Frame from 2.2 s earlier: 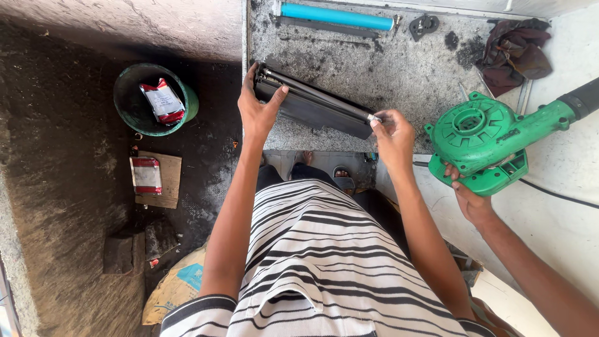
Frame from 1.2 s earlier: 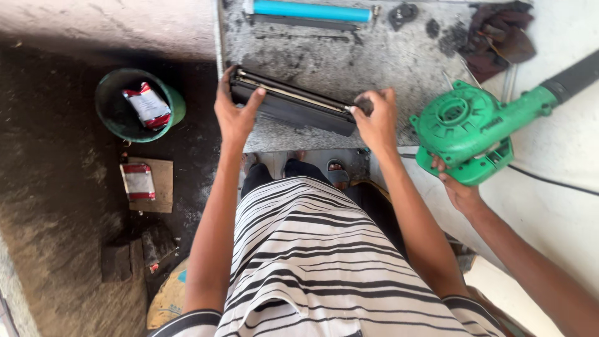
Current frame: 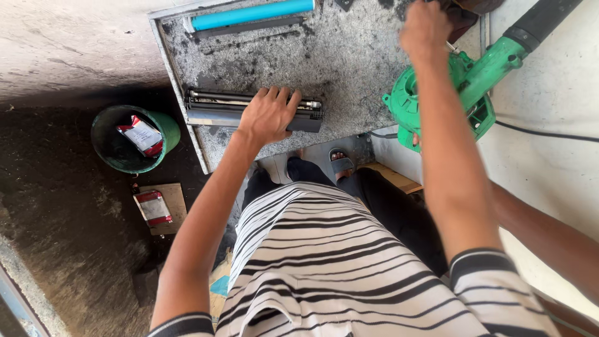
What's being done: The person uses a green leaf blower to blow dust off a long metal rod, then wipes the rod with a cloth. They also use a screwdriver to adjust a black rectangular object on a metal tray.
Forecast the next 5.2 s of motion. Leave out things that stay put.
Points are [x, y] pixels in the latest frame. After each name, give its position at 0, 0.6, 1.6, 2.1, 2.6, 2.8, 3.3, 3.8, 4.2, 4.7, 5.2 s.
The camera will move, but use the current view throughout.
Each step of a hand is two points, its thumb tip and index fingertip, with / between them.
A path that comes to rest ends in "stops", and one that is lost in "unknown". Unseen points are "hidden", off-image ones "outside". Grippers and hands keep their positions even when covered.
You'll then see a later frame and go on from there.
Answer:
black toner cartridge: [253, 110] [251, 113] [246, 113] [238, 114] [234, 116] stops
green-handled screwdriver: hidden hidden hidden [361, 145] [334, 144] [335, 145] [332, 145] [335, 141] stops
left hand: [289, 137]/[294, 91] [286, 135]/[292, 91] [283, 138]/[288, 92] [267, 144]/[280, 106] [264, 151]/[279, 110] [265, 150]/[279, 109] [264, 149]/[278, 109] stops
right hand: [408, 38]/[413, 25] [505, 51]/[513, 43] unknown

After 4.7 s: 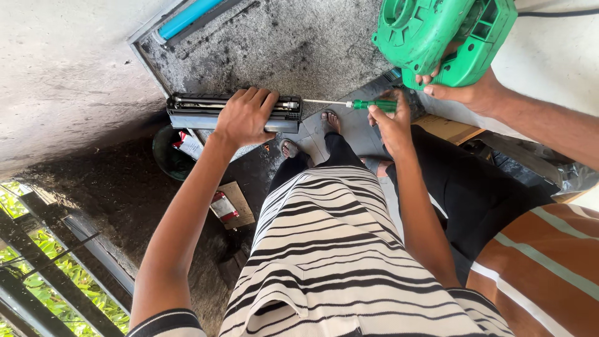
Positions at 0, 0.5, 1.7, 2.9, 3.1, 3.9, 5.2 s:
right hand: [374, 105]/[381, 99] [377, 101]/[381, 100] [377, 103]/[383, 96] [381, 96]/[381, 97] [378, 98]/[379, 100] [376, 94]/[374, 103] [376, 100]/[374, 109]

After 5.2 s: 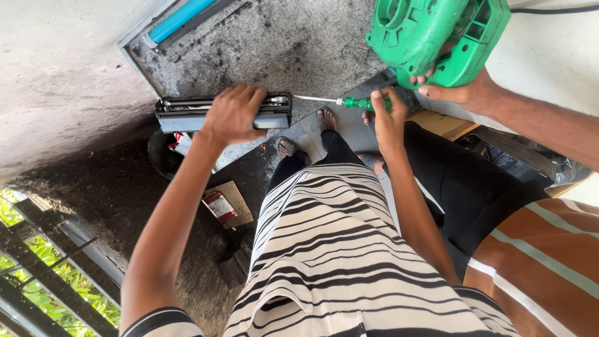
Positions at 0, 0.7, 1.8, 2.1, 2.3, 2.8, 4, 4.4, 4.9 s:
green-handled screwdriver: [341, 101] [341, 95] [341, 93] [340, 94] [341, 92] [342, 92] [346, 94] [348, 94] [353, 101]
left hand: [266, 127]/[263, 89] [268, 134]/[263, 94] [268, 133]/[262, 97] [267, 133]/[262, 95] [268, 132]/[262, 94] [267, 132]/[262, 95] [271, 133]/[264, 94] [272, 135]/[266, 97] [274, 137]/[269, 96]
right hand: [374, 92]/[372, 101] [374, 83]/[374, 88] [364, 93]/[370, 84] [365, 87]/[370, 83] [369, 83]/[371, 86] [371, 81]/[372, 87] [377, 79]/[377, 93] [379, 88]/[384, 85] [377, 94]/[379, 86]

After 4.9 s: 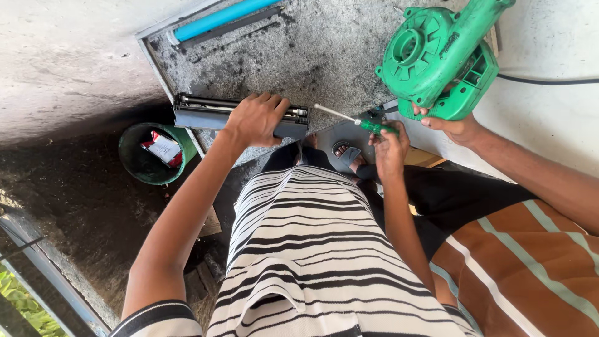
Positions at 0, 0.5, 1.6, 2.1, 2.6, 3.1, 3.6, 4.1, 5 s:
green-handled screwdriver: [358, 122] [338, 71] stops
left hand: [279, 145]/[281, 106] [278, 142]/[281, 103] [300, 115]/[289, 99] [302, 116]/[289, 100] [301, 118]/[291, 101] [304, 122]/[293, 112] [301, 110]/[306, 98] [302, 110]/[309, 105] [303, 115]/[306, 93]
right hand: [378, 119]/[381, 112] [342, 106]/[353, 97] [293, 140]/[305, 93] [317, 126]/[302, 107] [317, 124]/[306, 106] [322, 130]/[310, 112] [313, 121]/[311, 106] [305, 125]/[317, 111] [301, 128]/[314, 112]

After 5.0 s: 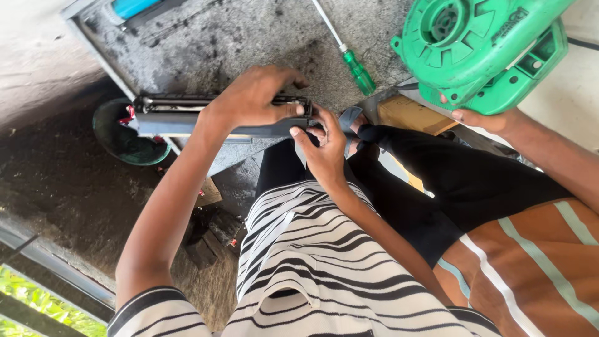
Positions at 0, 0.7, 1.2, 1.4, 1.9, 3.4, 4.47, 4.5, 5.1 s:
black toner cartridge: [224, 116] [222, 121] [222, 123] [220, 127] [219, 128] [206, 136] [202, 133] stops
green-handled screwdriver: [343, 49] [343, 49] [343, 49] [343, 49] [337, 56] [351, 135] [349, 137] [349, 137] [350, 129]
left hand: [295, 118]/[297, 87] [272, 147]/[264, 102] [271, 150]/[265, 105] [270, 149]/[265, 107] [269, 150]/[270, 99] [252, 155]/[252, 107] stops
right hand: [293, 132]/[308, 108] [293, 134]/[305, 110] [296, 134]/[305, 109] [300, 132]/[309, 108] [337, 101]/[352, 80] [377, 143]/[383, 140] [374, 147]/[380, 143] [374, 147]/[380, 143] [370, 139]/[379, 127]

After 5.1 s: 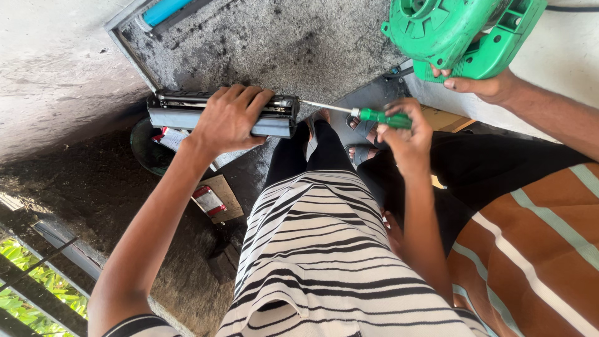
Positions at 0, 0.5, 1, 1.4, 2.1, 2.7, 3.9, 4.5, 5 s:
right hand: [376, 122]/[384, 110] [383, 103]/[385, 99] [381, 105]/[380, 99] [377, 106]/[377, 111] [377, 105]/[385, 98] [377, 103]/[384, 98] [381, 102]/[382, 101] [384, 98]/[382, 104] [373, 109]/[380, 99]

